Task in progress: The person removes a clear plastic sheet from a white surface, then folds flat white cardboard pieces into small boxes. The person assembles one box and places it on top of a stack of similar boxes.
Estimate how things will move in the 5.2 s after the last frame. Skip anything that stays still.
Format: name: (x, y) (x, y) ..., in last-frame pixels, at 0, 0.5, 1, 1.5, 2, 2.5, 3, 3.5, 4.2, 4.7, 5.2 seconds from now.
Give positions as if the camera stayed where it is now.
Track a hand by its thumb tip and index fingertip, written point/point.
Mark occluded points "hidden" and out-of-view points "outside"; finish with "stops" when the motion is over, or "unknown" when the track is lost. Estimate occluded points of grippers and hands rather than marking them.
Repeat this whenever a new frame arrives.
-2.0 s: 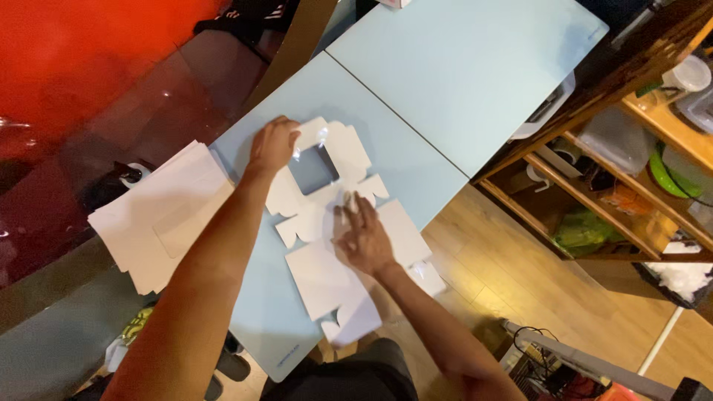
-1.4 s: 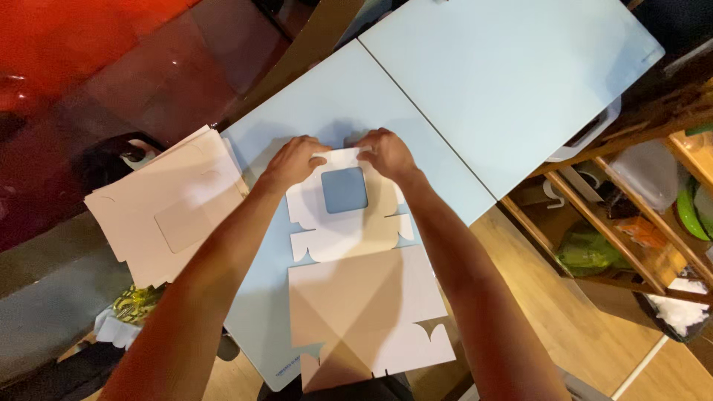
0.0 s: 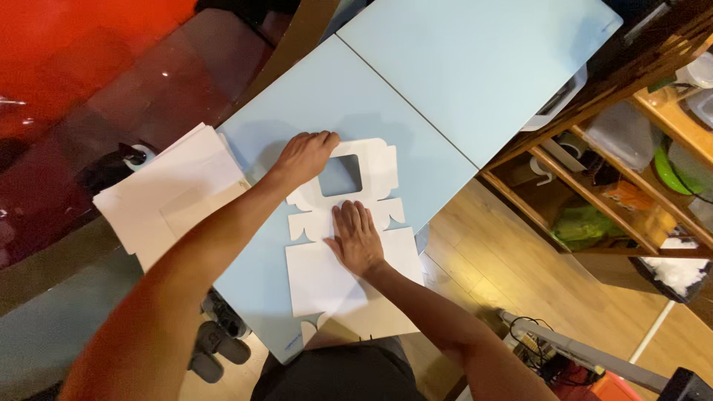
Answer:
white cardboard box with window: (351, 239) (351, 252) (343, 228) (343, 206) (336, 177) (339, 178) (341, 181) (346, 185) (344, 192) stops
left hand: (324, 147)/(328, 145) (354, 257)/(363, 234) (315, 161)/(321, 154) (325, 187)/(342, 173) (301, 156)/(280, 116) (289, 202)/(280, 181) (300, 130)/(271, 119) (316, 134)/(299, 106) (307, 181)/(281, 171) (338, 194)/(321, 166) (308, 254)/(271, 236)
right hand: (326, 240)/(338, 207) (330, 242)/(335, 215) (332, 261)/(338, 227) (334, 291)/(336, 234) (373, 266)/(347, 248) (367, 234)/(352, 222) (375, 158)/(383, 150) (369, 141)/(364, 111) (383, 179)/(401, 174) (352, 188)/(367, 159) (387, 240)/(414, 229)

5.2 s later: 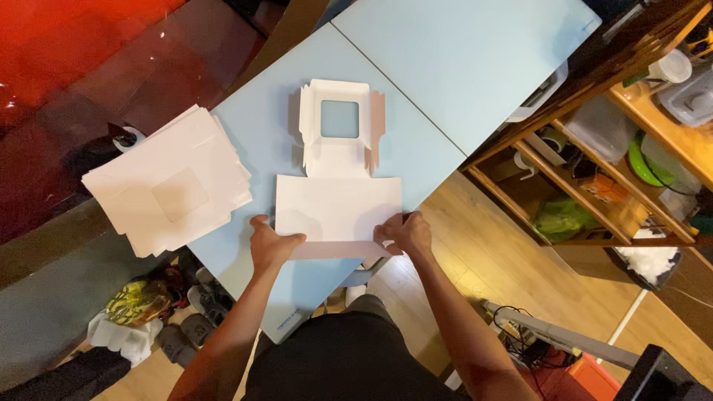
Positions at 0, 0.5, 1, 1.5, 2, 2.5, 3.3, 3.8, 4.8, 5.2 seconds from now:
white cardboard box with window: (339, 178) (338, 166) (337, 167) (338, 162) (334, 164) (331, 161) (337, 157) (339, 155) (337, 148) (332, 152)
left hand: (303, 238)/(266, 221) (304, 228)/(307, 207) (306, 236)/(289, 218) (307, 252)/(304, 233) (286, 251)/(276, 236) (375, 198)/(365, 202) (364, 201)/(362, 204) (375, 203)/(373, 209) (318, 229)/(320, 214) (313, 227)/(315, 218)
right hand: (380, 226)/(406, 217) (368, 218)/(371, 200) (367, 235)/(397, 210) (367, 250)/(370, 239) (370, 246)/(376, 243) (371, 240)/(370, 241) (371, 216)/(372, 220) (379, 199)/(384, 210) (327, 204)/(327, 205) (317, 211)/(324, 213)

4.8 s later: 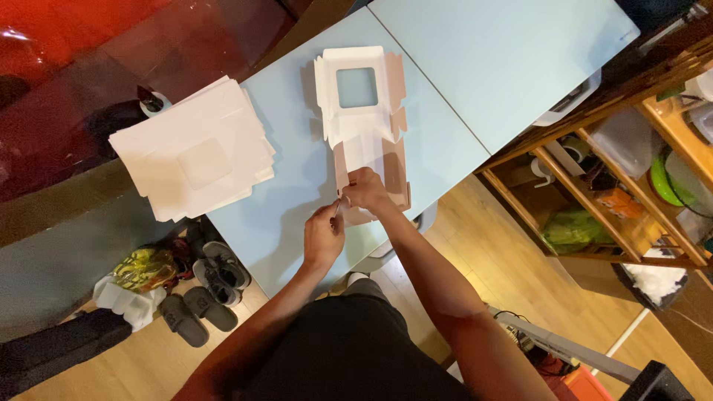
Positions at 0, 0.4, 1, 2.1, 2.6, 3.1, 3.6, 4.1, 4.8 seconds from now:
white cardboard box with window: (363, 136) (358, 140) (358, 145) (367, 146) (379, 150) (384, 148) (389, 143) (396, 151) (397, 156)
left hand: (338, 215)/(340, 200) (332, 213)/(334, 204) (393, 175)/(382, 168) (394, 166)/(391, 173) (396, 164)/(393, 172) (408, 165)/(403, 174) (414, 165)/(414, 171) (421, 170)/(419, 181) (429, 171)/(420, 180)
right hand: (347, 191)/(347, 193) (336, 198)/(342, 200) (393, 117)/(409, 115) (408, 149)/(410, 156) (416, 151)/(416, 160) (422, 152)/(421, 162) (424, 155)/(427, 162) (431, 156)/(430, 167) (432, 160)/(439, 167)

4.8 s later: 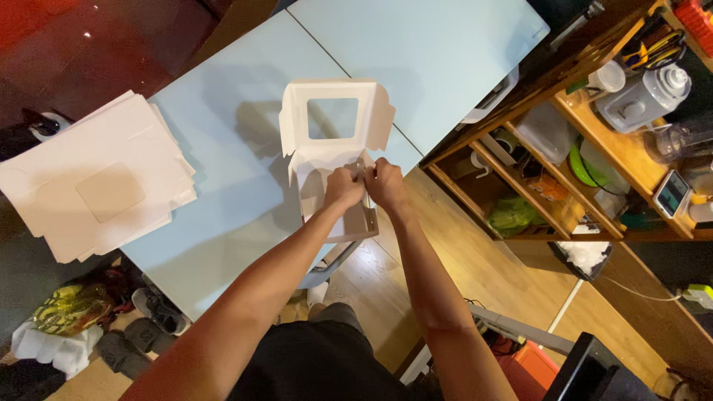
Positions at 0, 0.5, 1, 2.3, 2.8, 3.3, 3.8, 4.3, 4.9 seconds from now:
white cardboard box with window: (333, 162) (339, 187) (332, 182) (301, 167) (304, 177) stops
left hand: (365, 174)/(359, 184) (369, 177)/(361, 191) (286, 178)/(284, 176) (265, 177)/(264, 180) (268, 180)/(260, 194) (273, 156)/(270, 151) (274, 153)/(273, 174) (271, 193)/(266, 186) (281, 206)/(252, 176)
right hand: (368, 163)/(376, 170) (366, 184)/(371, 188) (291, 187)/(303, 180) (275, 193)/(269, 189) (271, 197)/(265, 186) (337, 156)/(343, 150) (329, 147)/(332, 162) (339, 191)/(341, 184) (321, 203)/(345, 186)

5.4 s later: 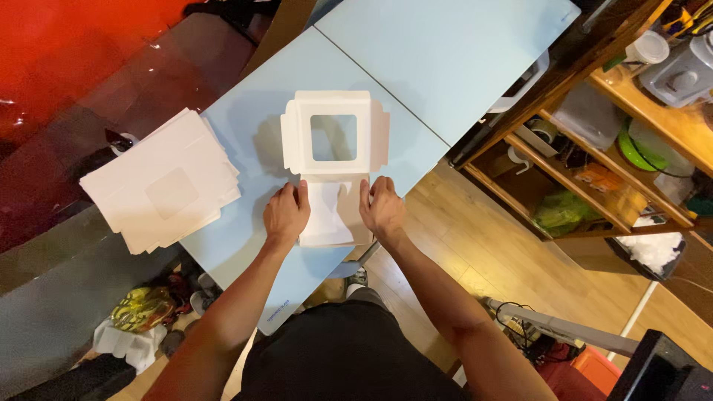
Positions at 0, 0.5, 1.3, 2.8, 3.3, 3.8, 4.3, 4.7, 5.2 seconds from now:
white cardboard box with window: (334, 176) (337, 175) (338, 178) (384, 29) stops
flat white cardboard box blank with window: (159, 180) (159, 180) (159, 180) (159, 180) (161, 180) (219, 214) (317, 224) (318, 224) (326, 225)
left hand: (304, 184)/(297, 199) (300, 178)/(297, 188) (304, 193)/(301, 176) (213, 210)/(181, 185) (225, 209)/(207, 183) (189, 166)/(184, 155) (308, 134)/(316, 115) (294, 136)/(296, 126) (320, 133)/(327, 124)
right hand: (364, 183)/(373, 193) (371, 174)/(380, 182) (372, 180)/(364, 171) (310, 156)/(316, 147) (269, 214)/(272, 209) (264, 209)/(275, 183) (312, 224)/(336, 191) (313, 220)/(336, 191) (341, 141)/(341, 121)

